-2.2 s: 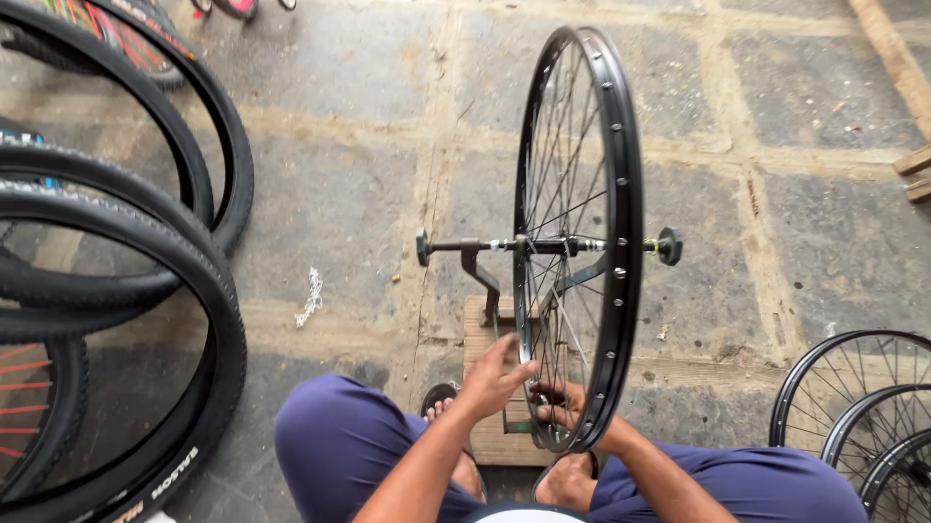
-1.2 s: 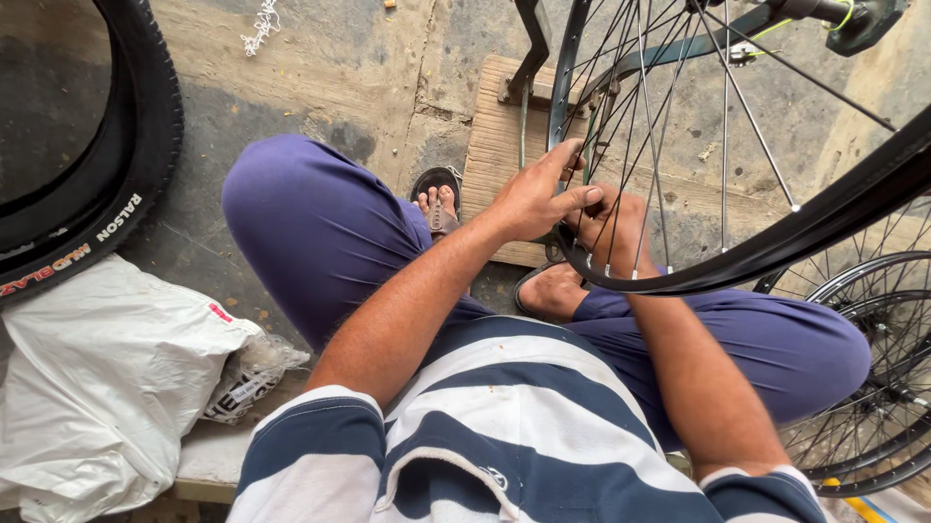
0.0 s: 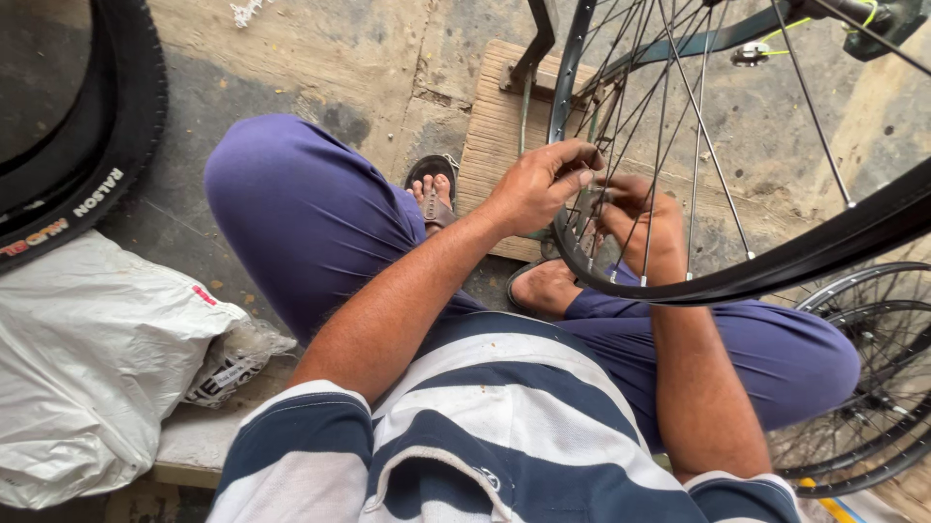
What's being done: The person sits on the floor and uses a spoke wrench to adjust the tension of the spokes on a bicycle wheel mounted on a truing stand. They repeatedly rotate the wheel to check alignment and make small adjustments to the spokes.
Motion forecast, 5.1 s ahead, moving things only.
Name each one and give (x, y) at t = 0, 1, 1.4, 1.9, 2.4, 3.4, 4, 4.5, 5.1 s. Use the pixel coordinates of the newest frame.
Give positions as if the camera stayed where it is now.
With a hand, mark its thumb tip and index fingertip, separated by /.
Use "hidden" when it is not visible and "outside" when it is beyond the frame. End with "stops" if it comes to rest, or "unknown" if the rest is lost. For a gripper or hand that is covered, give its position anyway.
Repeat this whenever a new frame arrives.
black spoked bicycle wheel: (713, 123) (720, 88) (750, 135) (716, 153) (713, 167) (728, 166) (702, 130) (707, 137) (707, 146)
small metal spoke wrench: (591, 200) (564, 205) (581, 206) (621, 163) (619, 166) (610, 169) (576, 209) (576, 205) (578, 221)
left hand: (588, 174)/(597, 163) (573, 226)/(564, 193) (626, 188)/(615, 170) (569, 275)/(571, 258) (557, 278)/(566, 256) (590, 296)/(591, 271) (604, 163)/(581, 111) (603, 168)/(588, 136) (604, 173)/(595, 150)
right hand: (598, 208)/(595, 185) (584, 206)/(581, 187) (562, 216)/(556, 190) (611, 179)/(625, 150) (608, 180)/(625, 153) (600, 182)/(613, 160) (581, 219)/(578, 190) (560, 202)/(569, 192) (576, 225)/(570, 198)

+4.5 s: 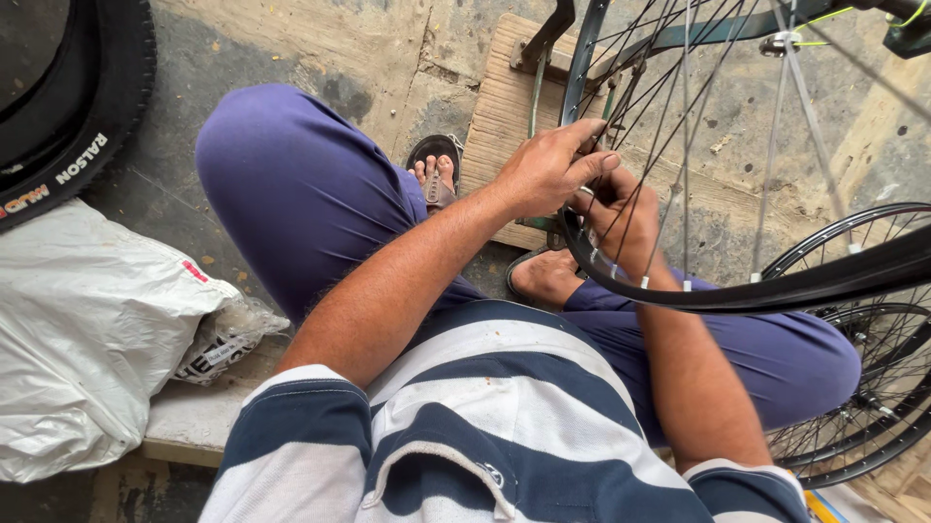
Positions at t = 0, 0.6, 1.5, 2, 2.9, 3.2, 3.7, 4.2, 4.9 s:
small metal spoke wrench: (585, 195) (587, 212) (592, 219) (583, 200) (586, 204) (586, 205) (588, 221) (589, 206) (580, 200)
left hand: (617, 158)/(602, 123) (618, 164)/(608, 138) (599, 208)/(605, 184) (593, 210)/(585, 174) (618, 181)/(599, 115) (622, 186)/(600, 105) (618, 173)/(607, 122) (596, 171)/(601, 160) (591, 207)/(575, 180)
right hand: (569, 191)/(578, 180) (585, 216)/(580, 187) (599, 217)/(600, 199) (595, 203)/(596, 195) (582, 207)/(582, 193) (572, 206)/(598, 190) (592, 229)/(588, 201) (593, 207)/(591, 185) (598, 201)/(589, 191)

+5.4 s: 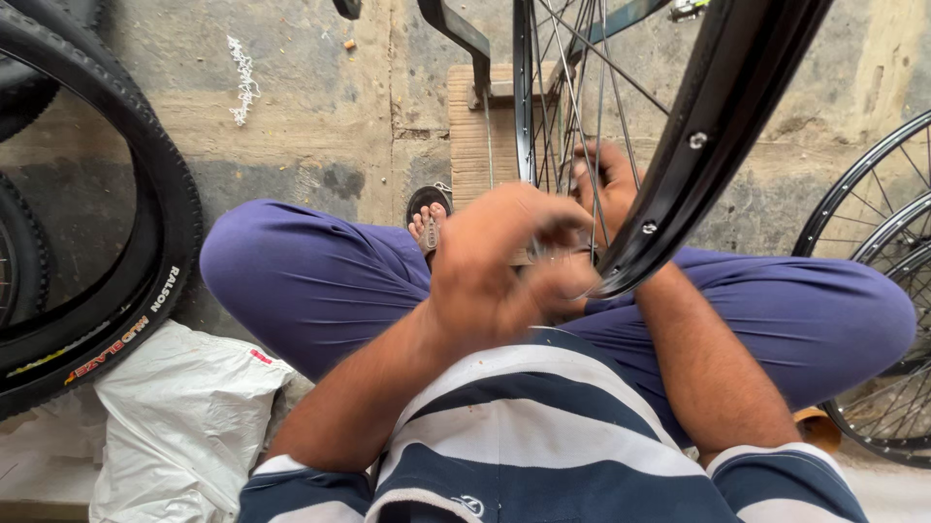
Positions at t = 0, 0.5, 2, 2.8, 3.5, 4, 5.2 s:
black spoked bicycle wheel: (647, 123) (661, 131) (663, 142) (665, 135) (649, 102) (652, 97) (669, 77)
small metal spoke wrench: (576, 177) (590, 170) (580, 214) (577, 209) (578, 199) (565, 213) (566, 213)
left hand: (586, 275)/(574, 225) (537, 276)/(533, 254) (542, 278)/(540, 253) (544, 288)/(545, 265) (558, 168)/(528, 115) (568, 184)/(554, 144) (561, 177)/(553, 145)
right hand: (577, 167)/(575, 153) (597, 161)/(597, 149) (575, 206)/(581, 223) (575, 205)/(586, 219) (582, 204)/(576, 178) (575, 209)/(566, 197) (576, 223)/(571, 202)

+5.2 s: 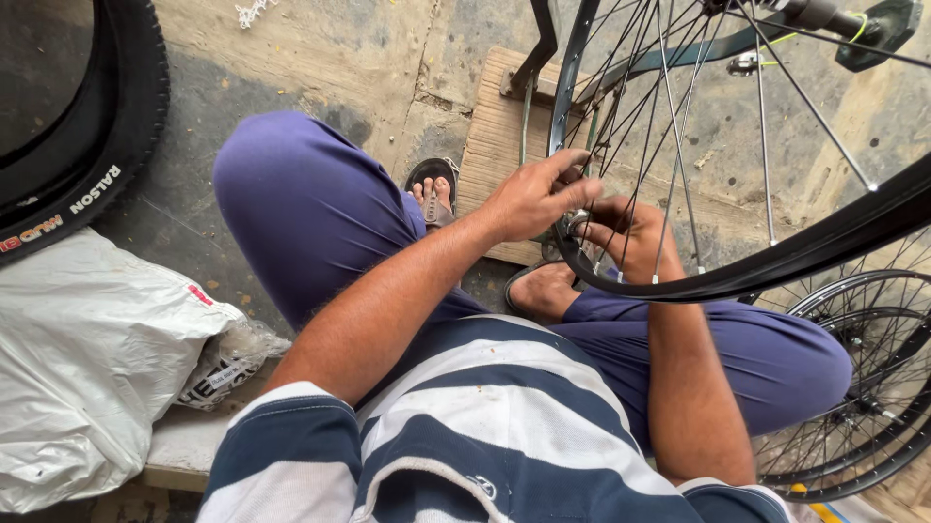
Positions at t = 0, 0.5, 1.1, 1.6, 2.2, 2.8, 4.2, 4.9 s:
black spoked bicycle wheel: (720, 123) (712, 137) (714, 143) (716, 143) (709, 143) (710, 133) (705, 139) (704, 151)
small metal spoke wrench: (577, 222) (582, 224) (573, 223) (576, 227) (577, 224) (581, 220) hidden (620, 181)
left hand: (597, 186)/(588, 155) (601, 201)/(581, 132) (597, 199)/(579, 135) (600, 205)/(583, 140) (587, 196)/(592, 186) (584, 231)/(567, 200) (578, 198)/(569, 139) (587, 285)/(589, 267)
right hand: (585, 233)/(584, 212) (584, 217)/(584, 202) (565, 212)/(580, 214) (579, 229)/(580, 212) (589, 233)/(591, 211) (590, 217)/(586, 203) (561, 204)/(567, 204) (623, 184)/(632, 164)

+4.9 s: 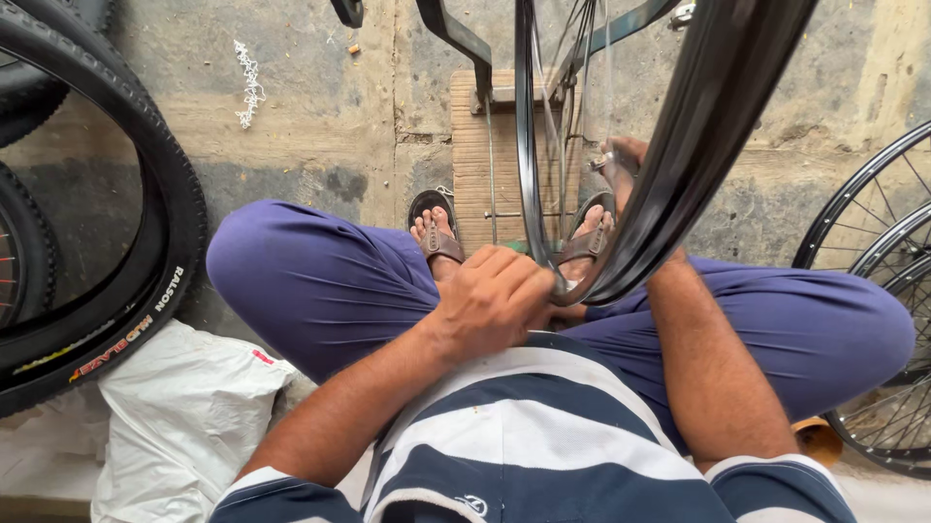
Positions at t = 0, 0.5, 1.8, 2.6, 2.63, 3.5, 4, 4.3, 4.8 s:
black spoked bicycle wheel: (640, 123) (652, 135) (658, 95) (665, 96) (664, 94) (657, 90) (651, 92) (672, 72) (680, 70)
small metal spoke wrench: (604, 164) (601, 161) (567, 213) (566, 208) (565, 208) (567, 245) (592, 244) (569, 220) (560, 208)
left hand: (560, 287)/(554, 270) (539, 285)/(539, 261) (577, 170)/(541, 116) (579, 175)/(545, 109) (578, 176)/(543, 107) (595, 182)/(550, 104) (579, 181)/(556, 126) (554, 147)/(557, 131) (559, 184)/(564, 165)
right hand: (608, 166)/(611, 143) (609, 165)/(612, 141) (570, 208)/(566, 187) (552, 207)/(581, 193) (548, 210)/(575, 193) (570, 248)/(552, 216) (598, 252)/(582, 227) (578, 213)/(570, 194) (562, 216)/(562, 191)

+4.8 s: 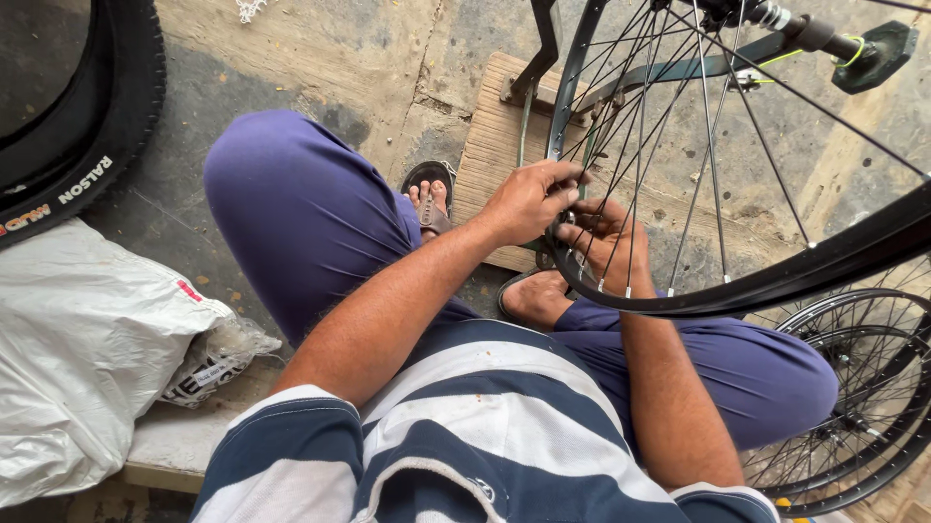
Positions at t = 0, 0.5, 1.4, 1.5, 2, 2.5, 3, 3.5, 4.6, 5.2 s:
black spoked bicycle wheel: (720, 131) (724, 88) outside outside outside outside (674, 155) (680, 177) (661, 177) (657, 183)
small metal spoke wrench: (566, 221) (567, 211) (572, 240) (579, 237) (549, 196) (580, 187) (614, 178) stops
left hand: (578, 198)/(585, 182) (566, 215)/(553, 190) (575, 242)/(577, 219) (573, 237)/(593, 219) (539, 203)/(541, 175) (671, 247)/(661, 208) (541, 281)/(542, 263) (544, 286)/(553, 262) (510, 210)/(520, 197) (505, 210)/(513, 211)
right hand: (567, 228)/(572, 205) (575, 215)/(567, 203) (580, 275)/(586, 245) (587, 263)/(592, 249) (543, 200)/(544, 186) (567, 181)/(573, 152) (604, 183)/(624, 160) (604, 191)/(617, 173) (603, 190)/(618, 167) (598, 196)/(615, 174)

